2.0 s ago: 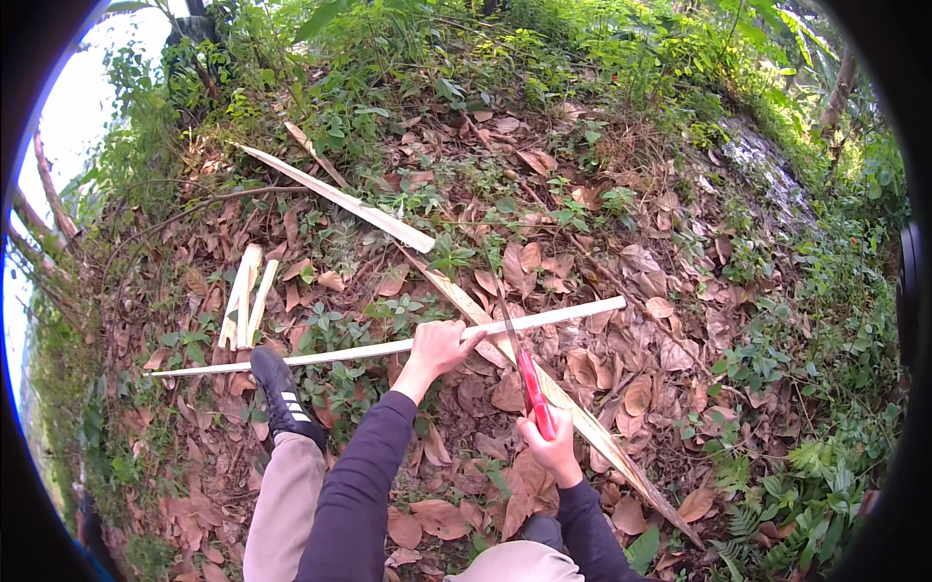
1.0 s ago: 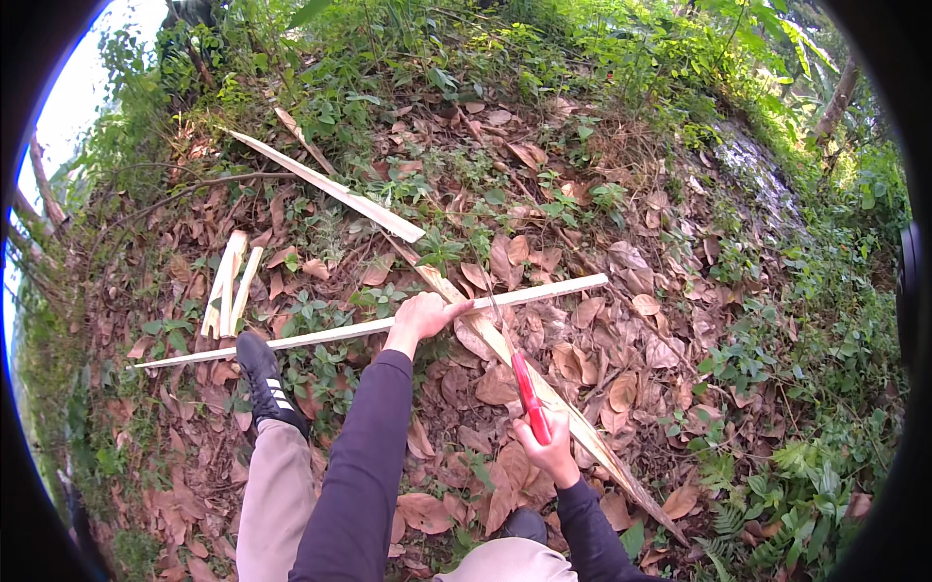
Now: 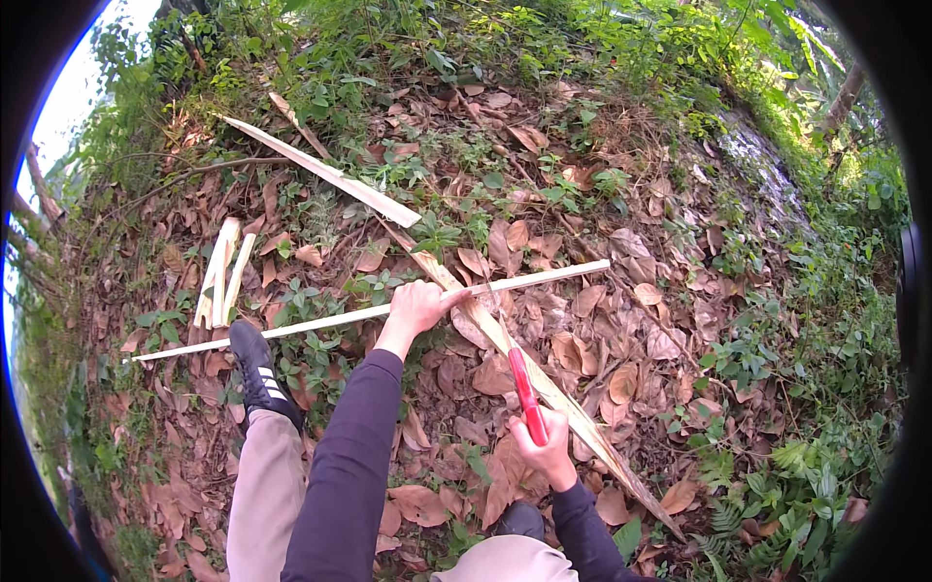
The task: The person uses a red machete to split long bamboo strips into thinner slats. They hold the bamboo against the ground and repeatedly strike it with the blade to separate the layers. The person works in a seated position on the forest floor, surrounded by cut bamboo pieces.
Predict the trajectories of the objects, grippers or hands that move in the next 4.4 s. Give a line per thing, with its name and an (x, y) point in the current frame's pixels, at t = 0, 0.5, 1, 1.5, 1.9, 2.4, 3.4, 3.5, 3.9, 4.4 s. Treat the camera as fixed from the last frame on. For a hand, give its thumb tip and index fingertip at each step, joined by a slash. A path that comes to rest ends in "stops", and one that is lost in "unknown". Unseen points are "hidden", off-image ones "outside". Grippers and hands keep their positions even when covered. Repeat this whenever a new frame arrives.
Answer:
red-handled saw: (515, 358) (525, 372) (504, 336) (506, 369) (511, 387) (527, 392) (503, 363) (522, 392) (522, 380) (507, 329)
left hand: (467, 294)/(430, 305) (466, 289)/(431, 304) (458, 287)/(425, 304) (453, 297)/(420, 316) (449, 288)/(416, 303) (466, 294)/(433, 309) (437, 285)/(425, 301) (445, 282)/(433, 298) (443, 280)/(433, 297) (446, 294)/(433, 311)
right hand: (515, 421)/(530, 436) (525, 439)/(541, 453) (506, 395)/(523, 410) (512, 438)/(524, 450) (514, 456)/(531, 466) (524, 458)/(543, 472) (504, 431)/(516, 442) (520, 456)/(532, 467) (517, 448)/(532, 464) (507, 386)/(520, 404)

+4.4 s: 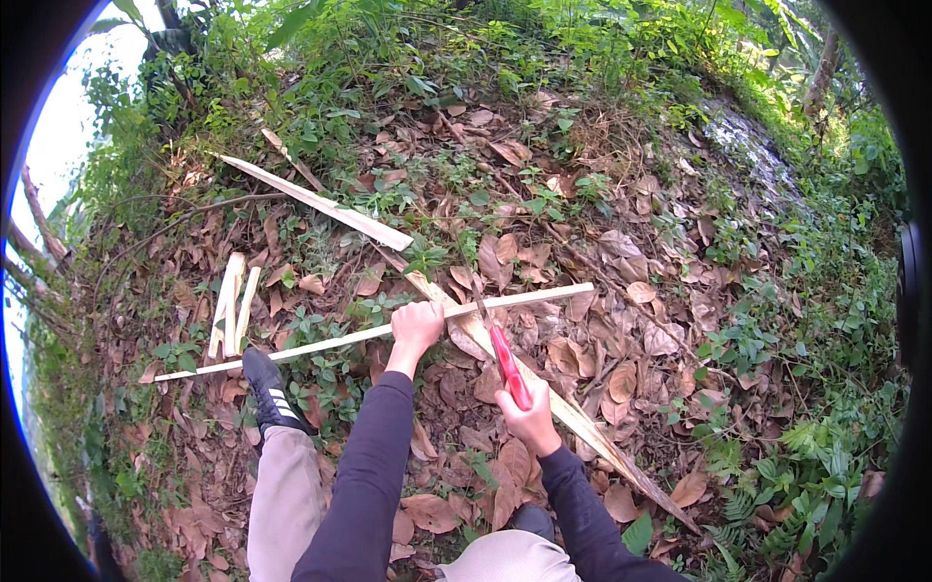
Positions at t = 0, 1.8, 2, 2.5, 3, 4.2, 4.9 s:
red-handled saw: (497, 336) (520, 382) (513, 373) (537, 375) (674, 324) (637, 318) (624, 323)
long thin pale strip: (376, 332) (307, 345) (297, 342) (290, 348) stops
short narrow pale slat: hidden (548, 332) (548, 332) (548, 332) (545, 330) (227, 239) (239, 287)
left hand: (441, 308)/(431, 324) (438, 312)/(425, 310) (436, 317)/(421, 304) (431, 240)/(410, 233) (532, 323)/(536, 316) (219, 272)/(201, 254) (321, 329)/(318, 314)
right hand: (501, 391)/(515, 407) (515, 456)/(530, 464) (507, 457)/(517, 461) (552, 424)/(566, 428) (699, 372)/(711, 397) (653, 267)/(663, 271) (628, 273)/(644, 266)

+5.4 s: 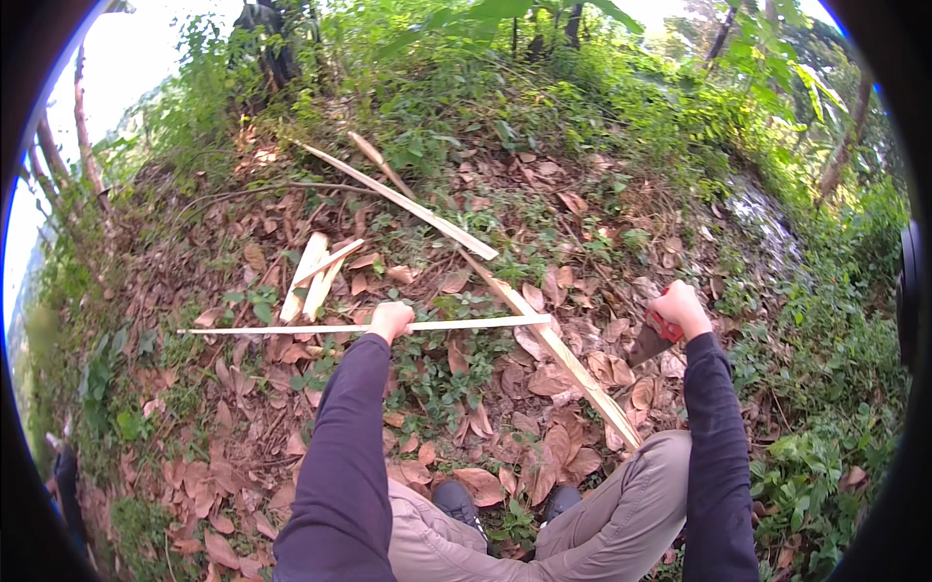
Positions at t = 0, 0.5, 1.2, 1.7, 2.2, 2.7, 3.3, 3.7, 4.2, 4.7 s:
long thin pale strip: (370, 327) (508, 330) (399, 331) (410, 334) (404, 334) (418, 359) stops
left hand: (403, 333)/(400, 323) (419, 329)/(420, 313) (415, 338)/(415, 326) (439, 342)/(437, 319) (422, 339)/(404, 334) (429, 345)/(402, 335) (431, 272)/(425, 294) (419, 239)/(466, 278) (408, 241)/(447, 278) (436, 266)/(431, 283)
right hand: (653, 300)/(662, 303) (631, 296)/(634, 292) (641, 301)/(647, 302) (649, 302)/(658, 305) (654, 304)/(657, 304) (652, 306)/(656, 309) (654, 303)/(657, 305) (654, 302)/(658, 303) (645, 305)/(659, 306) (650, 302)/(652, 301)

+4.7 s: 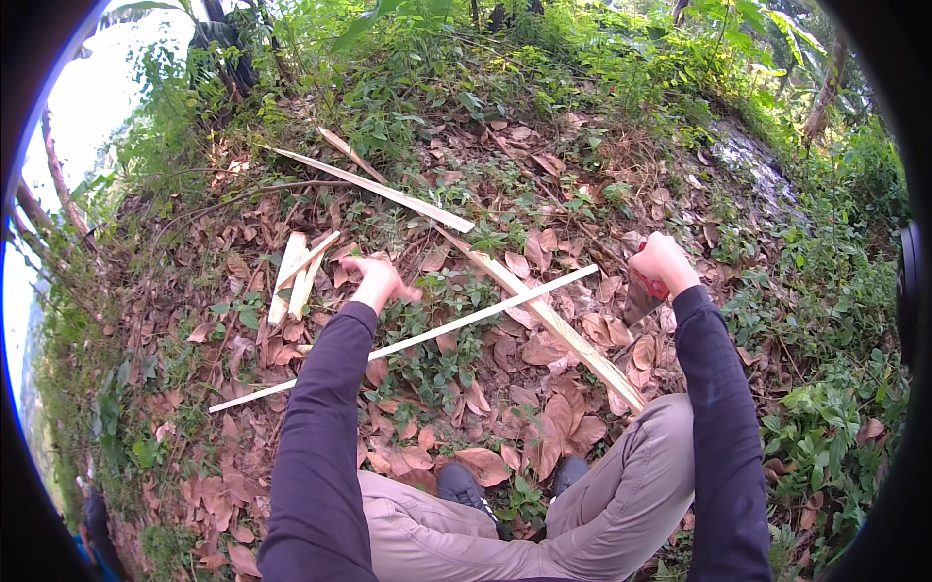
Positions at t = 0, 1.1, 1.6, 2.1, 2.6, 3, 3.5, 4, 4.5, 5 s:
red-handled saw: (642, 295) (647, 293) (649, 295) (643, 289) (652, 295) (650, 301) (673, 324) (667, 362) (660, 377) (638, 351)
long thin pale strip: (409, 342) (409, 342) (409, 342) (409, 342) (409, 342) (409, 342) (409, 342) (409, 342) (419, 345) (445, 347)
left hand: (432, 249)/(430, 266) (489, 206)/(494, 226) (461, 203)/(481, 242) (424, 180)/(476, 211) (455, 203)/(473, 246) (447, 320)/(425, 312) (378, 386)/(389, 396) (428, 380)/(416, 396) (446, 336)/(430, 342) (463, 338)/(443, 351)
right hand: (650, 264)/(654, 263) (635, 268)/(639, 263) (636, 269)/(638, 269) (639, 264)/(644, 273) (639, 265)/(641, 264) (646, 275)/(658, 279) (696, 316)/(703, 321) (685, 391)/(696, 400) (691, 402)/(687, 427) (675, 404)/(667, 428)

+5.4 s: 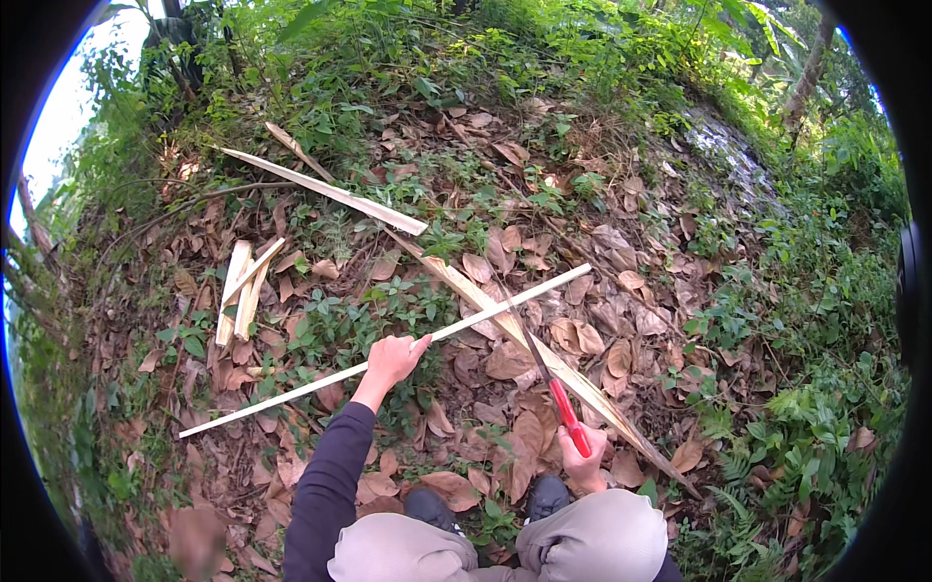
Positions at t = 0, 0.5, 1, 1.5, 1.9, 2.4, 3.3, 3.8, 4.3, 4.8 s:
red-handled saw: (549, 378) (535, 385) (543, 375) (554, 376) (635, 352) (644, 363) (623, 363) (621, 363) (615, 368) (628, 367)
short wide pale slat: (245, 298) (245, 298) (245, 298) (274, 291) (518, 275) (519, 281) (533, 291) (534, 287) (524, 276) (533, 283)
left hand: (428, 340)/(408, 356) (370, 315)/(358, 320) (223, 319)/(227, 325) (273, 338)/(280, 337) (464, 304)/(463, 301) (480, 300)/(477, 296) (480, 297)/(478, 301) (480, 298)/(479, 297) (498, 304)/(491, 295) (494, 299)/(494, 291)
right hand: (561, 430)/(566, 442) (540, 447)/(555, 450) (542, 457)/(555, 456) (574, 450)/(576, 459) (637, 458)/(631, 470) (645, 459)/(638, 470) (633, 451)/(627, 465) (628, 453)/(621, 464) (628, 453)/(619, 465) (637, 451)/(630, 465)

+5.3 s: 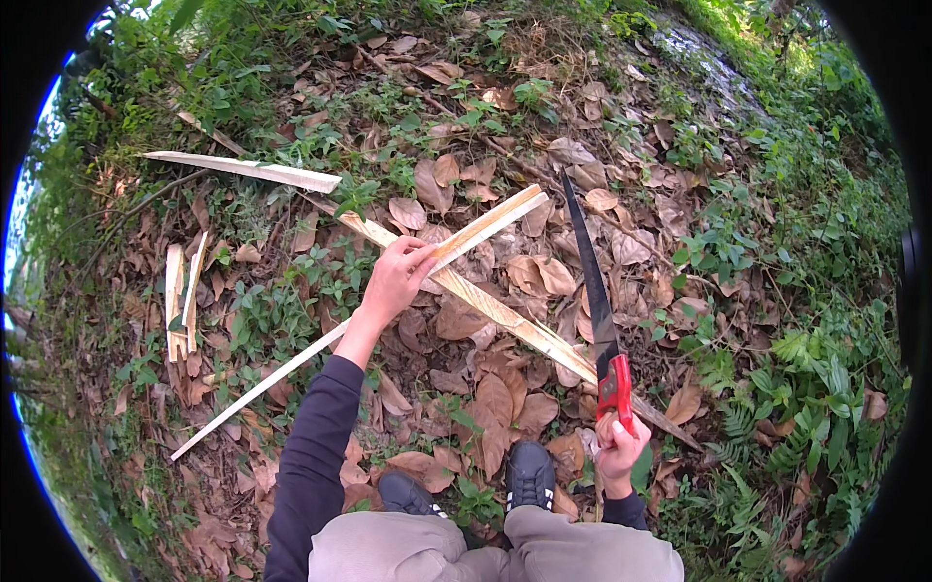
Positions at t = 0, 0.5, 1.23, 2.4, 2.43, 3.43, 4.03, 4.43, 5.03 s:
red-handled saw: (601, 320) (599, 333) (599, 258) (583, 196) (583, 193) (500, 350) (487, 357) stops
long thin pale strip: (360, 317) (365, 324) (367, 324) (365, 336) stops
short wide pale slat: (482, 224) (486, 236) (501, 247) (500, 250) (498, 249) (502, 244) (465, 230) stops
left hand: (433, 260)/(435, 246) (444, 270)/(445, 255) (444, 290)/(444, 261) (443, 302)/(427, 267) (438, 303)/(422, 269) (440, 294)/(431, 274) (432, 299)/(423, 285) (435, 298)/(423, 290) (419, 284)/(410, 308)
right hand: (618, 425)/(612, 437) (615, 440)/(607, 451) (575, 330)/(586, 347) (557, 213)/(576, 228) (557, 213)/(575, 227) (525, 413)/(530, 417) (505, 414)/(513, 422) stops

